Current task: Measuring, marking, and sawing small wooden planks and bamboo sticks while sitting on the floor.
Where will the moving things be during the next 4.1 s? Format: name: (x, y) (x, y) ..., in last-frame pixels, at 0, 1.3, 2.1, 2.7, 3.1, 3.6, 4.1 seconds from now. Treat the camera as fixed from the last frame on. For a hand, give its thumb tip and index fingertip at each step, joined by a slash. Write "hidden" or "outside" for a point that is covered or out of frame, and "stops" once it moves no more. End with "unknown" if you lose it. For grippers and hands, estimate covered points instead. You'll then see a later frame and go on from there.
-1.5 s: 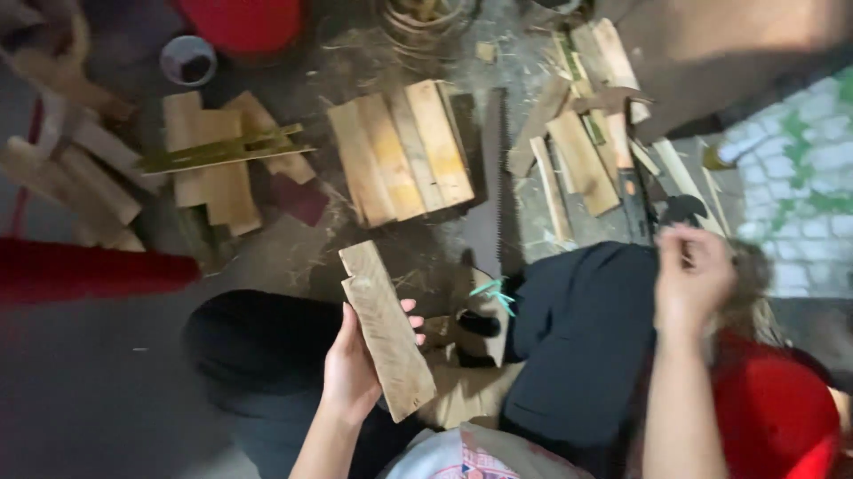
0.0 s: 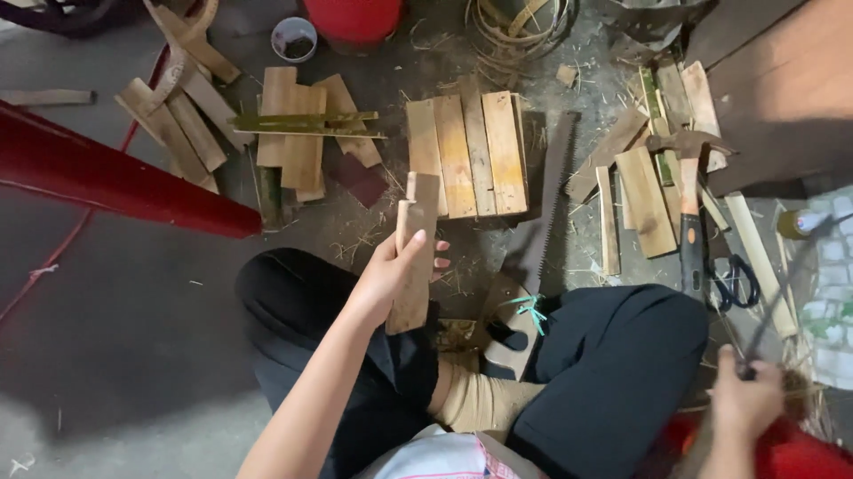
notched wooden plank: (414, 253) (454, 144) (455, 141) (461, 133) (456, 133) stops
hand saw with green string: (533, 246) (533, 246) (538, 244) (543, 237) (579, 210) (537, 192) (520, 184)
black curved billhook knife: (777, 295) (712, 255) stops
left hand: (423, 231)/(429, 222) (452, 142)/(465, 132) (453, 139)/(467, 131) (455, 133)/(473, 123) stops
right hand: (731, 349)/(747, 367) (567, 278)/(575, 278) (464, 348)/(486, 331) (489, 343)/(508, 336) (568, 315)/(558, 342) (550, 284)/(544, 311) (544, 267)/(538, 299)

